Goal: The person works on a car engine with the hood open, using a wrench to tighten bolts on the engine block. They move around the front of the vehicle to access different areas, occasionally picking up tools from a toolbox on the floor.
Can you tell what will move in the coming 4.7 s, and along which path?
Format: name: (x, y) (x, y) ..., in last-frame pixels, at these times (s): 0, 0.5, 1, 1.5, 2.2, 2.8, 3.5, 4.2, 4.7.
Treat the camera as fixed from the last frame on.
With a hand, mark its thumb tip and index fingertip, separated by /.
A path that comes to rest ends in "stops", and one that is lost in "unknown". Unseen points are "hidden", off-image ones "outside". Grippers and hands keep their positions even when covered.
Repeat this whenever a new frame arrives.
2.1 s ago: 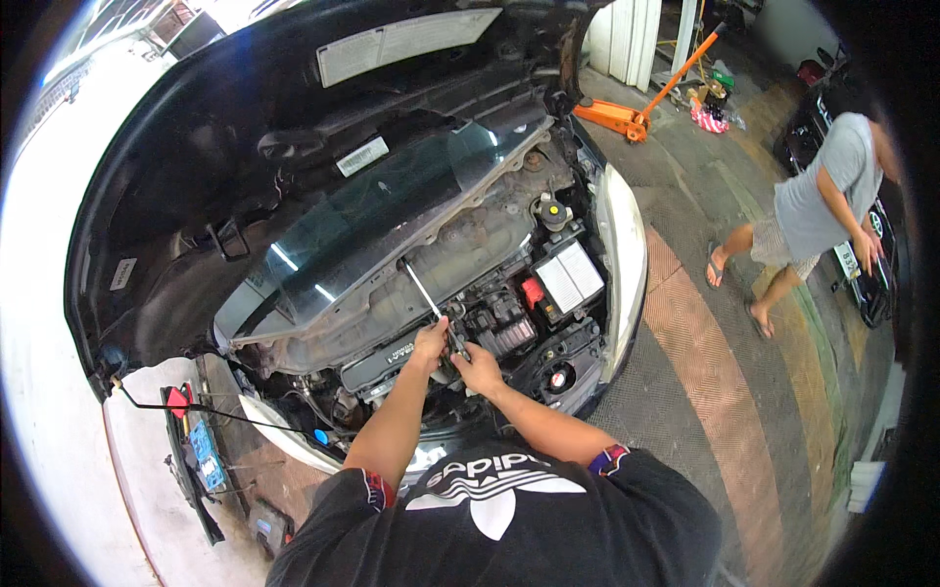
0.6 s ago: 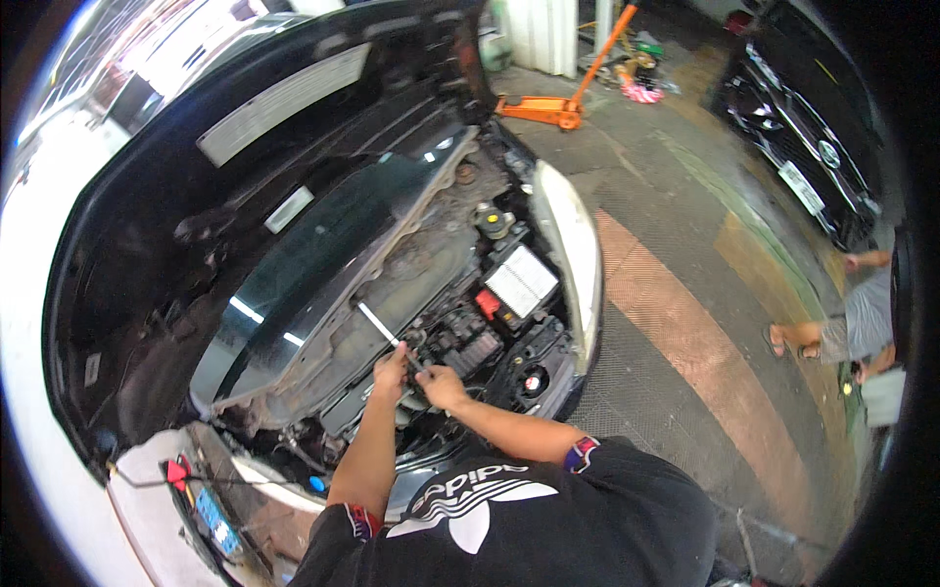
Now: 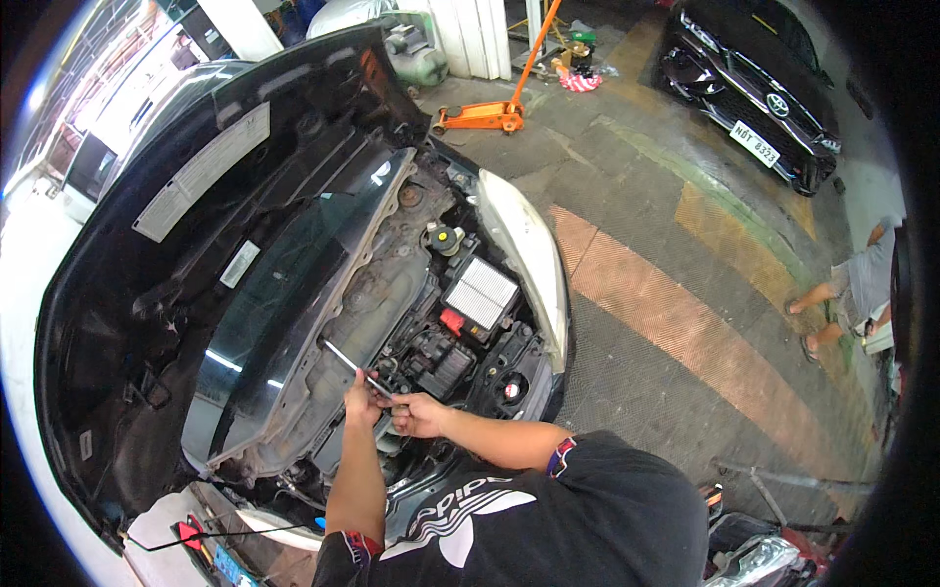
long chrome socket extension bar: (361, 373) (361, 372) (361, 372) (364, 377) (358, 382) (360, 385) (364, 385) (378, 375) (416, 397)
left hand: (361, 368)/(373, 372) (362, 368)/(371, 372) (358, 367)/(371, 374) (350, 369)/(367, 372) (350, 374)/(366, 377) (349, 371)/(363, 372) (352, 367)/(363, 371) (387, 378)/(392, 383) (351, 388)/(379, 387)
right hand: (391, 399)/(382, 407) (393, 404)/(391, 397) (392, 402)/(393, 395) (390, 400)/(383, 405) (385, 412)/(387, 420) (384, 410)/(383, 421) (385, 409)/(378, 406) (427, 414)/(421, 400) (492, 432)/(481, 417)

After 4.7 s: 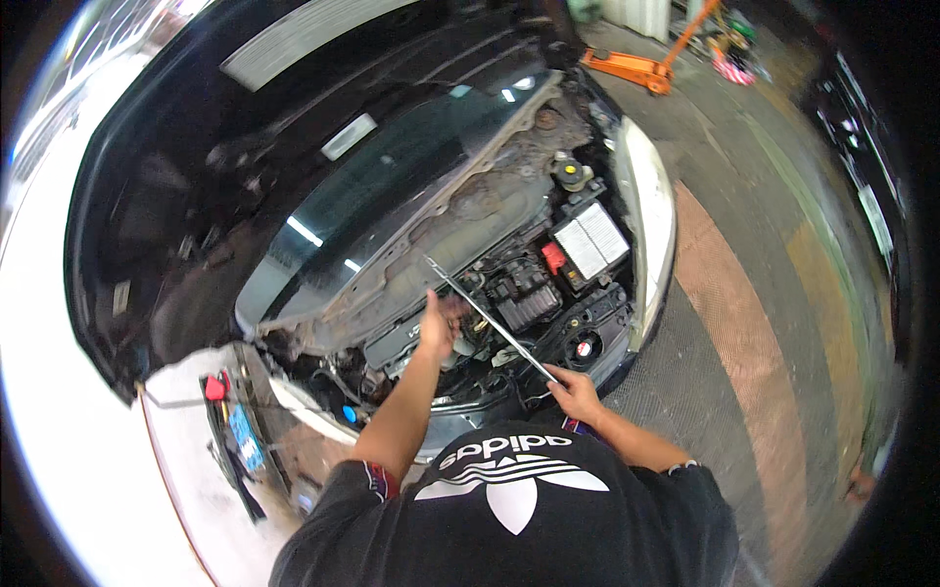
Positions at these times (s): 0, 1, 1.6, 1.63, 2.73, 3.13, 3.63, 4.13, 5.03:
long chrome socket extension bar: (492, 321) (425, 460) (428, 524) (434, 524) (452, 504) (446, 506) (381, 538) (323, 511) (326, 402)
chrome ratchet wrench: (521, 393) (521, 393) (560, 393) (564, 397) (430, 514) (416, 526) (338, 565) (289, 533) (300, 475)
left hand: (430, 291)/(458, 299) (422, 453)/(444, 459) (416, 519)/(424, 524) (423, 518)/(430, 523) (462, 493)/(463, 498) (460, 492)/(462, 497) (399, 516)/(400, 520) (332, 487)/(332, 493) (340, 396)/(342, 405)
right hand: (551, 385)/(547, 365) (487, 494)/(479, 482) (582, 396)/(581, 387) (584, 398)/(583, 389) (447, 519)/(454, 510) (438, 530)/(438, 520) (364, 564)/(364, 554) (323, 540)/(318, 531) (342, 471)/(342, 465)

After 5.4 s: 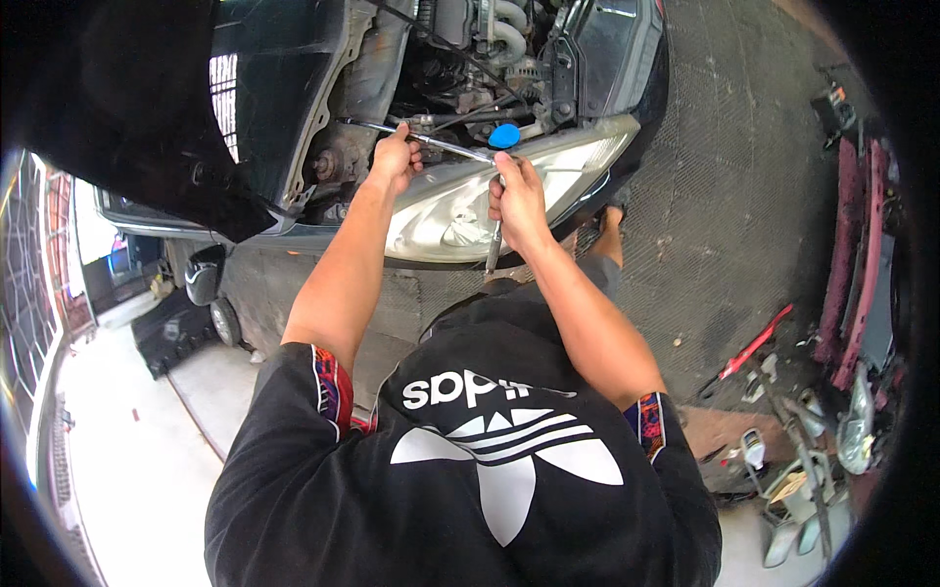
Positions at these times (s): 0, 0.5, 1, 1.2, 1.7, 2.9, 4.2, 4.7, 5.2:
long chrome socket extension bar: (420, 139) (421, 138) (424, 135) (422, 135) (424, 117) (427, 122) (430, 122) (425, 117) (423, 128)
chrome ratchet wrench: (498, 223) (495, 202) (501, 196) (499, 196) (502, 164) (487, 171) (470, 190) (503, 168) (599, 117)
left hand: (403, 124)/(413, 137) (394, 127)/(403, 136) (398, 127)/(407, 137) (400, 127)/(408, 137) (431, 121)/(445, 132) (496, 186)/(480, 197) (444, 117)/(461, 132) (437, 117)/(453, 125) (444, 126)/(464, 133)
right hand: (498, 155)/(497, 166) (486, 145)/(487, 147) (494, 146)/(490, 151) (496, 148)/(494, 153) (496, 118)/(497, 134) (504, 119)/(498, 135) (476, 119)/(467, 133) (505, 132)/(495, 127) (599, 80)/(601, 84)

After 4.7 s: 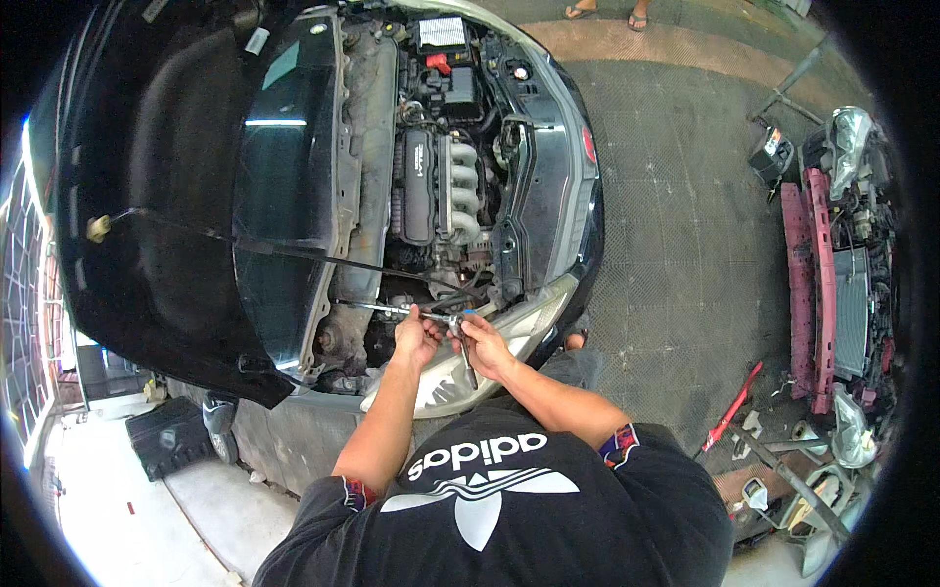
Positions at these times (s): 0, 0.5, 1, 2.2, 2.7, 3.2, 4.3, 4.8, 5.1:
chrome ratchet wrench: (464, 352) (534, 301) (542, 206) (537, 221) stops
right hand: (464, 322)/(456, 318) (532, 268)/(536, 266) (532, 204)/(550, 184) (479, 297)/(485, 321) (452, 324)/(460, 343) (447, 321)/(448, 344) (447, 332)/(448, 324) (442, 321)/(442, 320) (441, 322)/(444, 325)

